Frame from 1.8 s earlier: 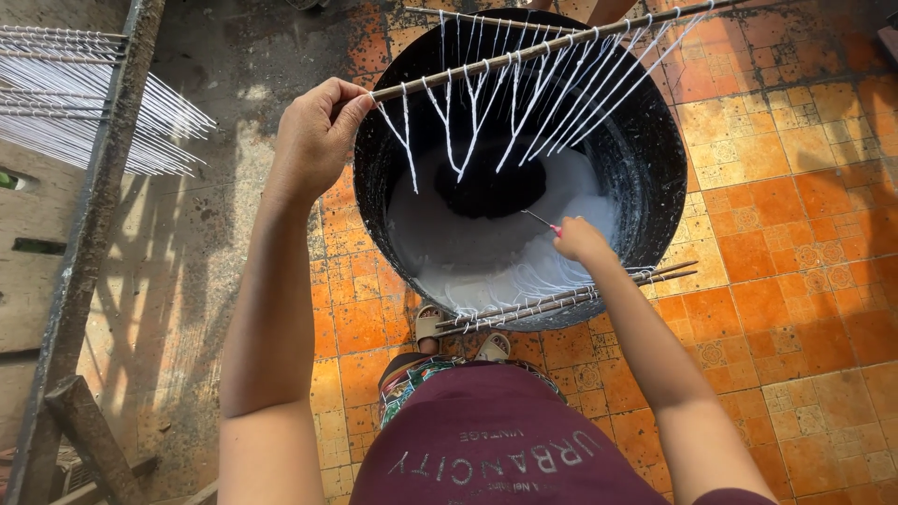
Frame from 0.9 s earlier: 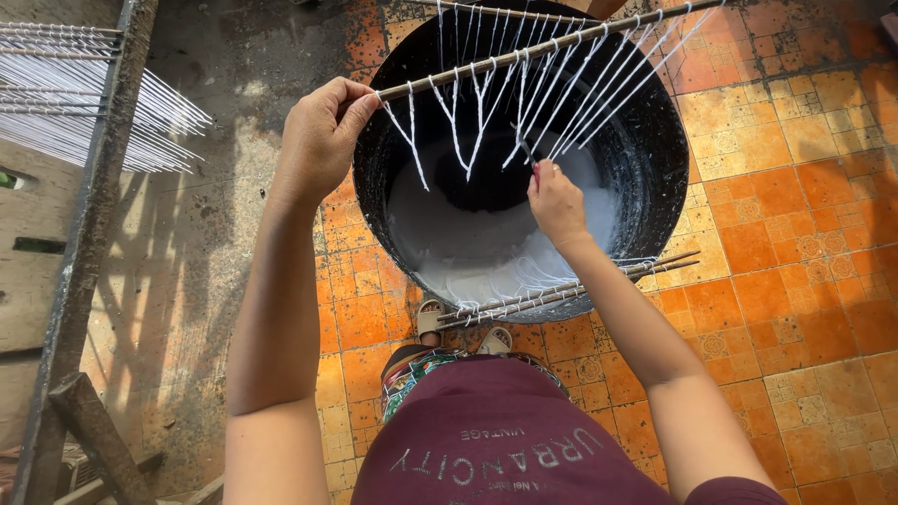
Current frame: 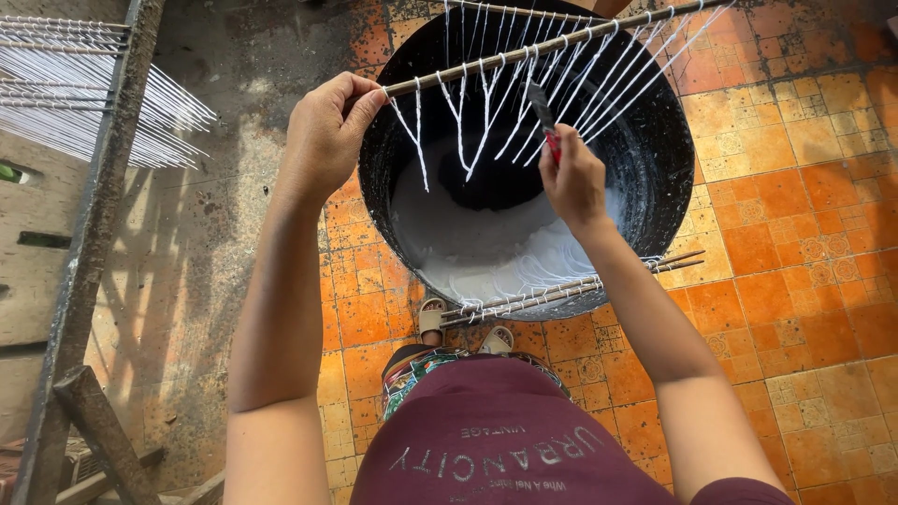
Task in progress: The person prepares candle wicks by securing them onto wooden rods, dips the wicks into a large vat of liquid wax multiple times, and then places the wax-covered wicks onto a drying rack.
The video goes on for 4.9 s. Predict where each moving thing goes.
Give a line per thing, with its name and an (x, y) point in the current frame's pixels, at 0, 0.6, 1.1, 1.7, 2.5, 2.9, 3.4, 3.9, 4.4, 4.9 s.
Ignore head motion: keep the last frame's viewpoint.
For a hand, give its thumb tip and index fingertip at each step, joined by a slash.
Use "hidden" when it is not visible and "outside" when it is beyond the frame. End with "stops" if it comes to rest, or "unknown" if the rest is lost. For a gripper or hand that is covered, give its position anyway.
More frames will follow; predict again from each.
wooden rod with white wicks: (556, 43) (545, 27) (559, 33) (552, 36) (547, 33) (547, 30) (554, 40) (559, 40) (561, 43) (578, 52)
red-handled metal scraper: (547, 126) (516, 200) (542, 146) (498, 192) (489, 175) (500, 226) (527, 116) (502, 183) (509, 224) (495, 158)
left hand: (379, 93)/(385, 107) (385, 76)/(387, 90) (388, 85)/(392, 97) (390, 84)/(394, 94) (390, 87)/(394, 98) (390, 83)/(394, 93) (396, 90)/(400, 101) (401, 88)/(404, 99) (406, 96)/(409, 105) (415, 100)/(418, 111)
right hand: (550, 145)/(552, 138) (526, 208)/(531, 207) (539, 164)/(541, 157) (502, 202)/(506, 198) (493, 191)/(498, 186) (508, 235)/(516, 233) (526, 133)/(533, 125) (509, 193)/(518, 194) (516, 236)/(527, 240) (498, 174)/(503, 162)

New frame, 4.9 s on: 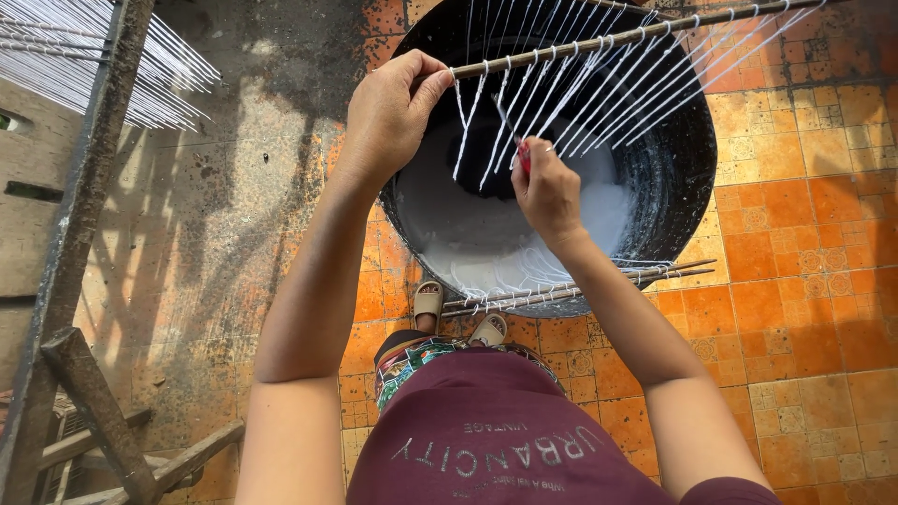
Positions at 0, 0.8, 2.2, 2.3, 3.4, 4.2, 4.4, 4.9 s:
wooden rod with white wicks: (629, 36) (636, 42) (621, 42) (612, 38) (591, 39) (619, 39) (620, 32) (611, 38)
red-handled metal scraper: (518, 143) (546, 223) (588, 130) (571, 148) (487, 135) (502, 229) (526, 189) (534, 142)
right hand: (520, 160)/(526, 148) (553, 240)/(557, 246) (581, 142)/(590, 144) (565, 154)/(573, 157) (485, 153)/(497, 153) (507, 237)/(521, 242) (527, 209)/(529, 212) (531, 159)/(540, 161)

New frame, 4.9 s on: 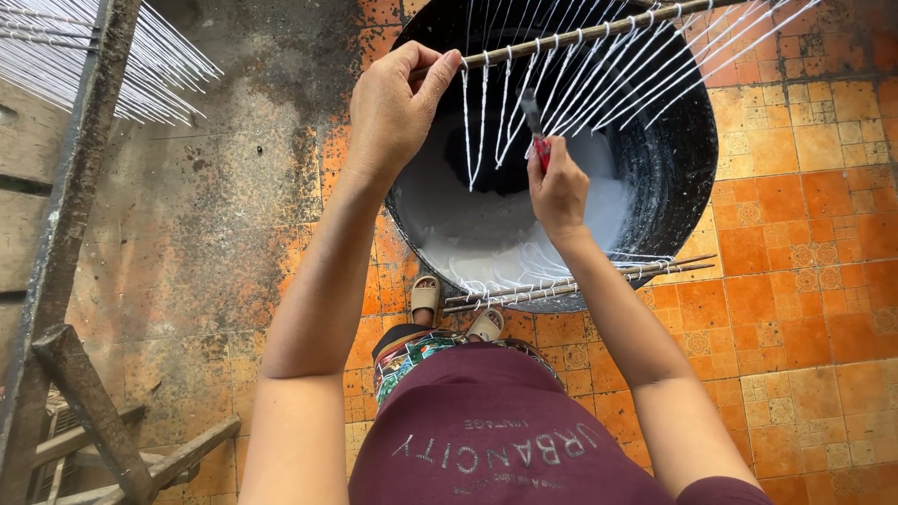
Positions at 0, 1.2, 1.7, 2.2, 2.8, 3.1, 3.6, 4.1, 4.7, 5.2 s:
wooden rod with white wicks: (623, 25) (616, 18) (607, 23) (589, 22) (598, 13) (596, 11) (604, 13) (588, 21) (598, 12) (641, 30)
red-handled metal scraper: (537, 133) (539, 187) (588, 154) (532, 171) (631, 149) (596, 161) (559, 209) (615, 92) (528, 203) (563, 182)
left hand: (457, 53)/(447, 86) (443, 53)/(442, 79) (431, 61)/(430, 85) (423, 61)/(421, 82) (423, 52)/(422, 79) (426, 53)/(426, 75) (432, 50)/(429, 75) (424, 59)/(423, 84) (437, 48)/(435, 71) (451, 65)/(449, 87)
right hand: (534, 151)/(543, 153) (544, 199)/(561, 210) (583, 170)/(597, 182) (531, 183)/(545, 183) (626, 164)/(638, 175) (591, 167)/(601, 177) (564, 237)/(579, 238) (594, 116)/(595, 124) (528, 212)/(541, 212) (557, 219)/(574, 220)

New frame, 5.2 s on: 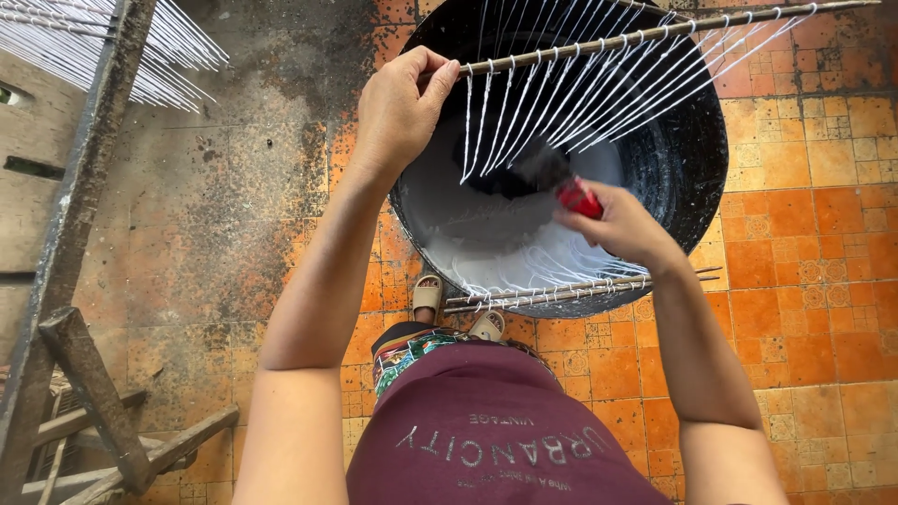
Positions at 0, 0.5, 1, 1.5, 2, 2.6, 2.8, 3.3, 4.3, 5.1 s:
wooden rod with white wicks: (645, 35) (634, 26) (629, 16) (624, 40) (612, 53) (462, 10) (299, 17) outside outside outside
red-handled metal scraper: (564, 185) (488, 180) (546, 240) (799, 57) (762, 68) (835, 19) outside outside outside (71, 14)
left hand: (455, 63)/(453, 85) (453, 57)/(452, 78) (457, 51)/(452, 71) (449, 87)/(445, 106) (449, 123)/(447, 140) (240, 136)/(248, 156) (10, 176)/(27, 198) outside unknown
right hand: (557, 222)/(573, 223) (493, 195)/(506, 198) (563, 265)/(566, 259) (733, 66)/(748, 69) (705, 81)/(712, 88) outside/(782, 6) outside/(689, 4) outside outside (58, 31)/(68, 28)

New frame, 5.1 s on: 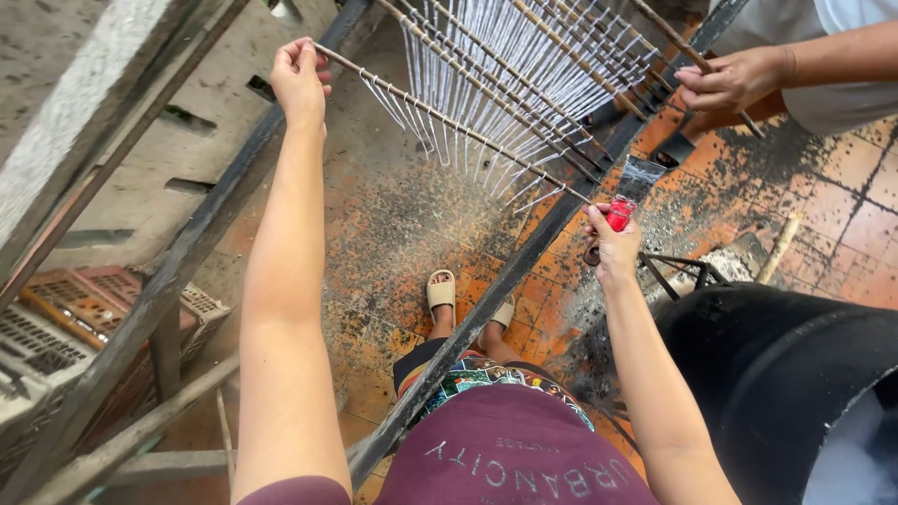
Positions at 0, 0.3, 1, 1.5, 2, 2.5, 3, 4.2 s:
wooden rod with white wicks: (457, 128) (465, 115) (469, 106) stops
red-handled metal scraper: (622, 208) (617, 202) (614, 196) (578, 207) (427, 169) (425, 163) (426, 153) (435, 175)
left hand: (305, 47)/(313, 45) (331, 33)/(340, 21) (343, 27)/(352, 7) (499, 206)/(502, 191) (430, 192)/(420, 182) (420, 184)/(418, 177) (430, 169)/(423, 163) (437, 186)/(430, 179)
right hand: (590, 209)/(598, 209) (586, 203)/(596, 202) (584, 200)/(592, 197) (564, 209)/(549, 215) (510, 208)/(519, 185) (514, 214)/(520, 201) (522, 212)/(527, 202) (527, 211)/(533, 201)

